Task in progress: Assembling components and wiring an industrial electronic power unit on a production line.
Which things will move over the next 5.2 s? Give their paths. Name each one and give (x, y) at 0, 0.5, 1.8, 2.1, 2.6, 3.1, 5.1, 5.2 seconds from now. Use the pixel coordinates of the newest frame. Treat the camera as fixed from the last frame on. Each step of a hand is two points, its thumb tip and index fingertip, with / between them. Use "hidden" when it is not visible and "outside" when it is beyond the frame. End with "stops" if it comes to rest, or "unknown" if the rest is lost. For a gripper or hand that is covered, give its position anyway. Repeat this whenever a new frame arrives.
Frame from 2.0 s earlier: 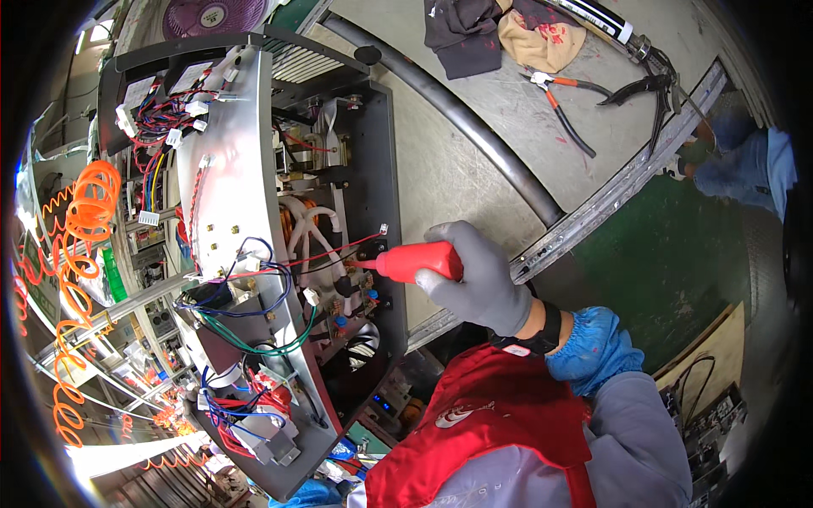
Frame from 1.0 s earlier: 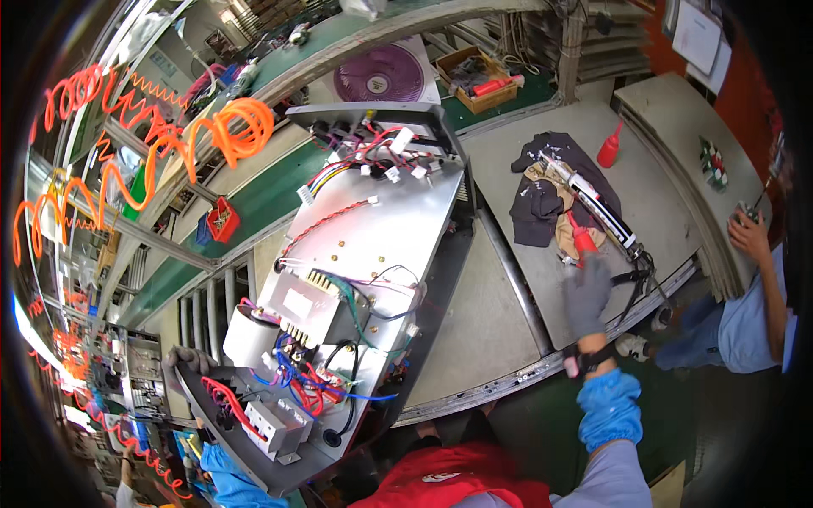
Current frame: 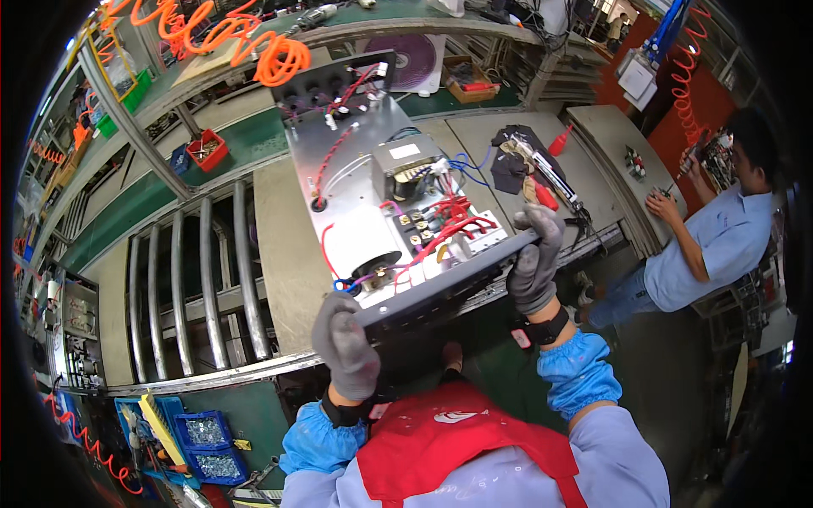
open power unit chassis: (387, 203) (471, 106) stops
caulking gun with sealant tube: (554, 180) (554, 180) (574, 138) (504, 152) (440, 143) (425, 140) (441, 144) (441, 144)
left hand: (345, 320)/(352, 318) (294, 336)/(312, 328) (555, 90)/(546, 112) (516, 72)/(508, 89) (432, 74)/(429, 88) (419, 68)/(418, 81) (441, 71)/(433, 87) (441, 71)/(432, 88)
right hand: (531, 247)/(540, 212) (570, 239)/(576, 242) (655, 213)/(626, 212) (588, 253)/(587, 202) (539, 217)/(519, 179) (523, 203)/(502, 170) (518, 209)/(514, 197) (518, 209)/(513, 197)

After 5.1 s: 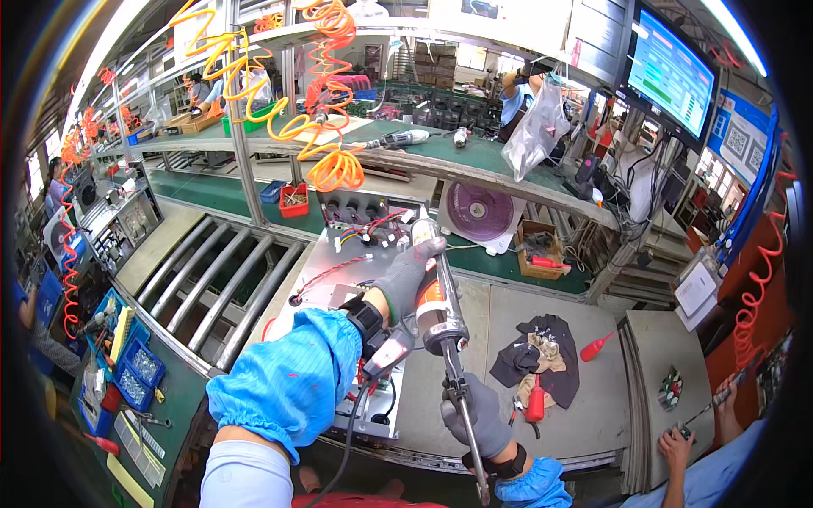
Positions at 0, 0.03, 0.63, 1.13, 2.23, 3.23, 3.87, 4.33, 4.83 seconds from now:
caulking gun with sealant tube: (438, 309) (438, 309) (439, 310) (441, 309) (456, 300) (461, 310) (457, 311) (453, 309) (463, 332)
left hand: (441, 240)/(437, 252) (441, 240)/(437, 253) (441, 247)/(436, 259) (436, 252)/(433, 261) (438, 243)/(432, 252) (452, 253)/(448, 266) (450, 259)/(446, 272) (446, 259)/(442, 273) (459, 279)/(451, 287)
right hand: (444, 403)/(450, 390) (444, 404)/(450, 390) (442, 404)/(449, 386) (445, 398)/(446, 383) (460, 381)/(457, 369) (456, 399)/(460, 384) (451, 395)/(455, 385) (448, 394)/(451, 383) (477, 422)/(469, 390)

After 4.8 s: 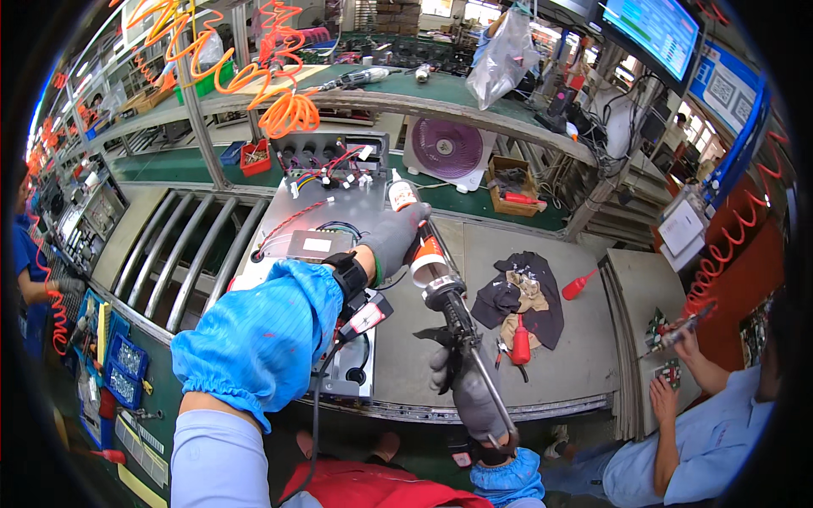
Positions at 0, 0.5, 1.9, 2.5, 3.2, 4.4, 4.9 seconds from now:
red squeeze bottle: (520, 343) (520, 343) hidden hidden hidden hidden (376, 464)
open power unit chassis: (318, 248) (318, 248) (250, 293) (350, 268) (364, 268) (354, 263) (354, 263)
caulking gun with sealant tube: (434, 271) (551, 320) hidden hidden hidden hidden hidden
left hand: (427, 214)/(419, 224) (479, 156)/(486, 156) (251, 384)/(236, 356) (385, 384)/(384, 374) (211, 448)/(213, 448) (286, 415)/(285, 410) (266, 379)/(272, 374)
right hand: (458, 370)/(448, 334) (574, 382)/(562, 391) (343, 373)/(372, 344) (536, 277)/(534, 254) (481, 285)/(474, 270) (522, 356)/(530, 331) (372, 467)/(365, 465)

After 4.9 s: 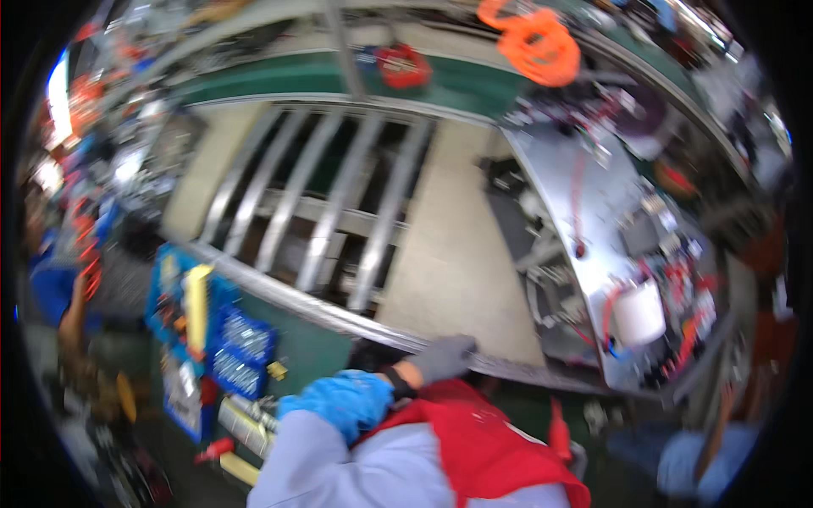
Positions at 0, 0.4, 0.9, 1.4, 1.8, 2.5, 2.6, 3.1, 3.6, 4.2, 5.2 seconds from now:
red squeeze bottle: (559, 433) (492, 355) (491, 265) (504, 256) (498, 255) (502, 202) (502, 202) (478, 207) (475, 204) (465, 322) (651, 373)
left hand: (472, 358)/(474, 349) (482, 373)/(483, 378) (497, 264)/(498, 281) (509, 255)/(510, 272) (501, 257)/(503, 274) (508, 206)/(514, 215) (507, 203)/(513, 213) (482, 214)/(487, 227) (479, 205)/(487, 218) (455, 330)/(466, 335) (585, 310)/(576, 300)
right hand: (570, 441)/(555, 437) (502, 376)/(488, 374) (509, 282)/(498, 292) (520, 272)/(509, 281) (513, 271)/(503, 282) (520, 212)/(512, 222) (521, 213)/(513, 221) (494, 218)/(485, 230) (493, 212)/(483, 226) (460, 346)/(465, 345) (637, 375)/(637, 379)

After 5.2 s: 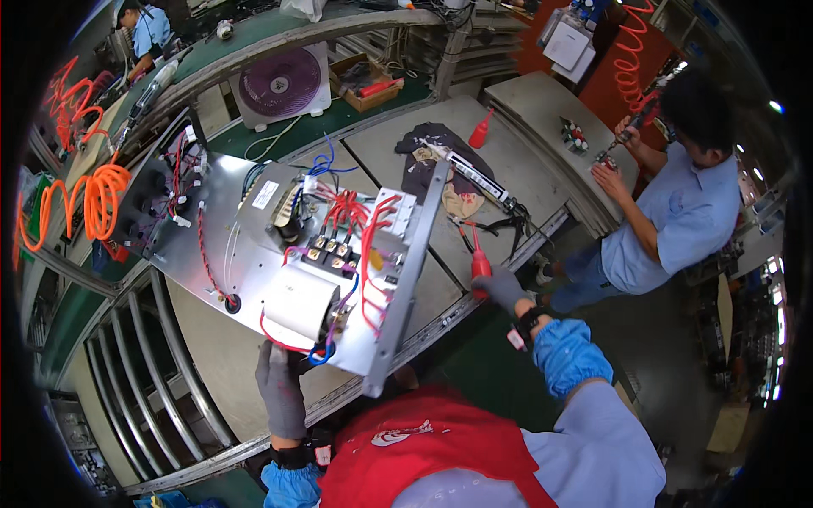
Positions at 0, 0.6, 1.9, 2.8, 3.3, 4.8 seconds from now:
red squeeze bottle: (481, 269) (475, 201) stops
open power unit chassis: (286, 248) (282, 254) (251, 290) stops
left hand: (278, 346)/(287, 330) (276, 329)/(284, 328) outside outside outside outside
right hand: (475, 281)/(484, 279) (432, 210)/(434, 192) outside/(288, 505) outside outside outside

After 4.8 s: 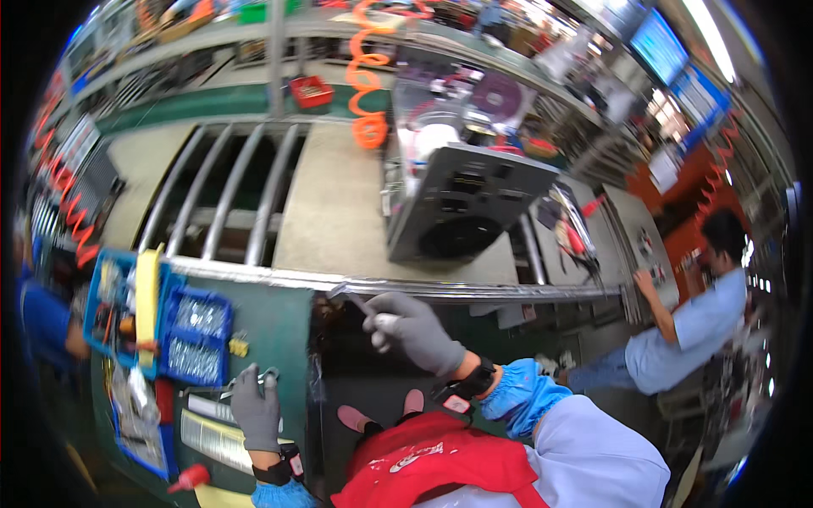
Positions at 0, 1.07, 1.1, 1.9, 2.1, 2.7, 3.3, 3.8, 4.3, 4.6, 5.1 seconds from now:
metal tweezers: (360, 305) (515, 197) (515, 197) (495, 249) (451, 327) (311, 453) (207, 436) (204, 432) (207, 421) (358, 380) (528, 308)
small barcode sticker: (337, 291) (521, 182) stops
rectangular printed warning label: hidden hidden hidden hidden hidden hidden hidden hidden (188, 393) (333, 352) (491, 299)
left hand: (269, 379)/(255, 365) (504, 167)/(517, 151) (505, 167)/(518, 151) (519, 188)/(512, 151) (450, 282)/(448, 263) (291, 478)/(267, 473) (260, 447)/(234, 439) (262, 442)/(240, 437) (244, 441)/(240, 437) (305, 388)/(310, 374) (473, 304)/(471, 304)
right hand: (379, 320)/(367, 310) (511, 217)/(512, 198) (511, 217)/(513, 198) (496, 270)/(491, 254) (459, 337)/(450, 326) (329, 448)/(320, 446) (216, 428)/(224, 433) (211, 430)/(213, 426) (234, 422)/(223, 411) (384, 390)/(371, 378) (527, 324)/(519, 315)

